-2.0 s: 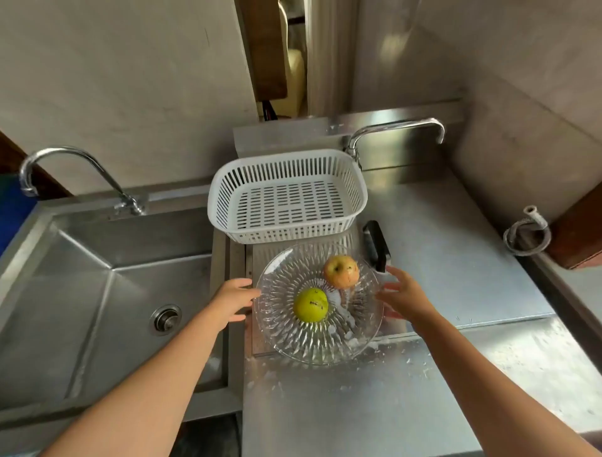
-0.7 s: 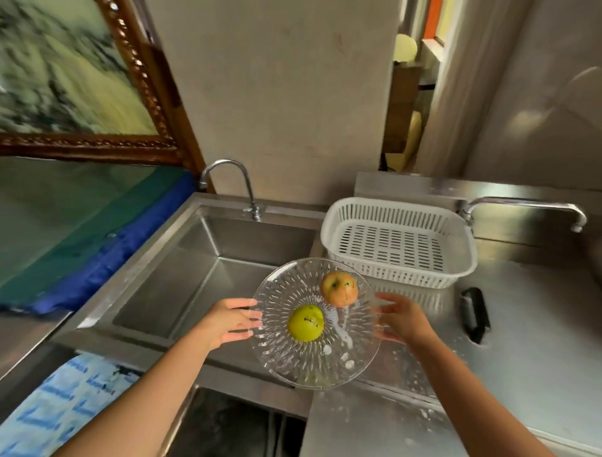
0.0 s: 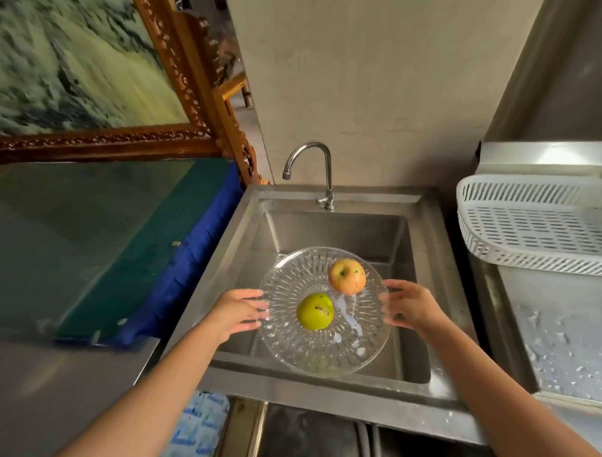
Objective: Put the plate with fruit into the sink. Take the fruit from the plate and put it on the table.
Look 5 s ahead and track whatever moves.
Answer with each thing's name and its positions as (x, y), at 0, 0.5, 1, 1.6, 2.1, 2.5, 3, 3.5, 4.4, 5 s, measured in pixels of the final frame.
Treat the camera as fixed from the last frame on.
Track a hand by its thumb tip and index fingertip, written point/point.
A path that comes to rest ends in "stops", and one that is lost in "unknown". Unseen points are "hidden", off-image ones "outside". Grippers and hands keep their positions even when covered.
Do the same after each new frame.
clear patterned glass plate: (325, 311) (320, 282) (324, 298) (323, 303) stops
red-yellow apple: (347, 276) (336, 266) (337, 288) (337, 295) (337, 294) (334, 289) (247, 227) (144, 235) (137, 252) (137, 252)
green apple: (315, 311) (313, 291) (319, 298) (311, 288) (321, 303) (314, 296) (206, 232) (90, 263) (93, 263) hidden
left hand: (258, 318)/(262, 294) (277, 285)/(280, 278) (290, 300)/(293, 294) (296, 299)/(290, 286) (325, 303)/(320, 294) (317, 299)/(313, 289) (214, 237)/(203, 223) (104, 265)/(81, 257) (97, 269)/(83, 262) (286, 286)/(285, 284)
right hand: (388, 314)/(379, 292) (359, 285)/(358, 270) (355, 304)/(355, 291) (347, 306)/(354, 294) (332, 300)/(340, 283) (326, 293)/(335, 277) (241, 240)/(243, 218) (134, 246)/(138, 224) (156, 243)/(155, 226) (355, 309)/(367, 301)

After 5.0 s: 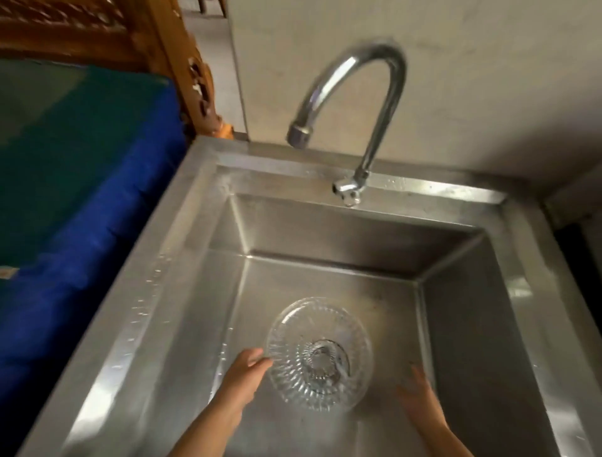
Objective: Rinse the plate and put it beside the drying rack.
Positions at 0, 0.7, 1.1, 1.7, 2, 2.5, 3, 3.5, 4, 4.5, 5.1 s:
clear patterned glass plate: (320, 354) (324, 352) (302, 315) (278, 275) (292, 275) (284, 244) (303, 231) (262, 273) (302, 266) (291, 293) (283, 287)
left hand: (272, 360)/(271, 357) (279, 361)/(278, 344) (251, 348)/(244, 324) (234, 316)/(222, 295) (247, 310)/(236, 290) (225, 280)/(219, 258) (257, 291)/(250, 265) (197, 284)/(193, 261) (240, 306)/(238, 286) (229, 312)/(229, 293) (226, 306)/(226, 282)
right hand: (391, 393)/(406, 369) (369, 353)/(367, 338) (368, 285)/(364, 267) (365, 191)/(357, 201) (345, 187)/(349, 178) (272, 235)/(281, 197) (381, 211)/(371, 199) (322, 294)/(318, 274) (364, 256)/(354, 250) (344, 166)/(342, 181) (349, 183)/(351, 188)

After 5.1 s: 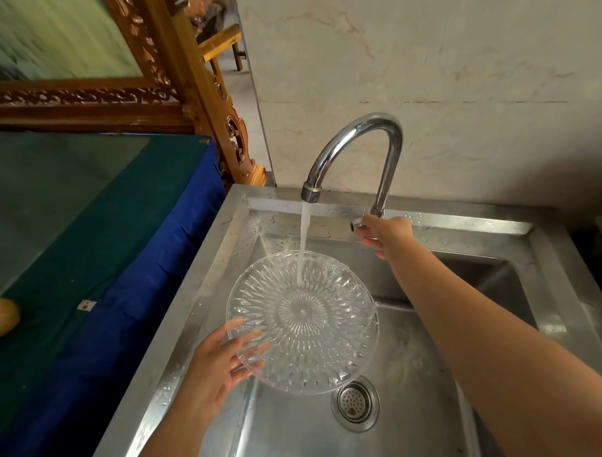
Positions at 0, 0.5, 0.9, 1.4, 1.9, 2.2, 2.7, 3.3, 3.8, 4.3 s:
clear patterned glass plate: (302, 320) (298, 309) (351, 321) hidden hidden hidden hidden hidden hidden hidden
left hand: (251, 337)/(251, 316) (239, 325)/(238, 299) (268, 351)/(270, 319) (311, 350)/(328, 314) unknown
right hand: (361, 221)/(363, 226) (360, 305)/(353, 294) (456, 334)/(440, 307) unknown

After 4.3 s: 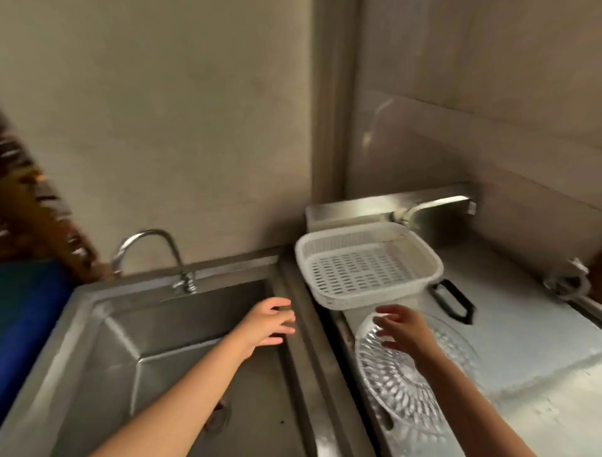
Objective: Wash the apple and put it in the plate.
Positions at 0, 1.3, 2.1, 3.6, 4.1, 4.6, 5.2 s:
red-yellow apple: hidden outside outside (116, 307) (101, 304) (111, 299) (113, 303)
left hand: (293, 313)/(293, 305) outside outside (115, 308)/(120, 301) (116, 310)/(99, 295) (120, 308)/(108, 295) (114, 308)/(118, 300)
right hand: (375, 321)/(373, 315) outside outside (122, 311)/(123, 298) (116, 296)/(107, 304) (126, 303)/(113, 297) (164, 280)/(163, 285)

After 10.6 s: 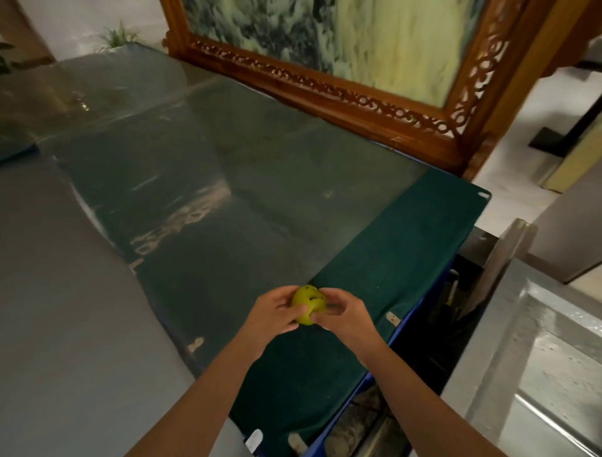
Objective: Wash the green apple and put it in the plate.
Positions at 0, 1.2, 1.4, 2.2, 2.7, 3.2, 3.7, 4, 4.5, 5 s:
green apple: (309, 304) outside outside outside outside outside outside outside outside hidden
left hand: (308, 304)/(307, 289) outside outside outside outside outside outside outside outside unknown
right hand: (309, 318)/(314, 295) outside outside outside outside outside outside outside outside unknown

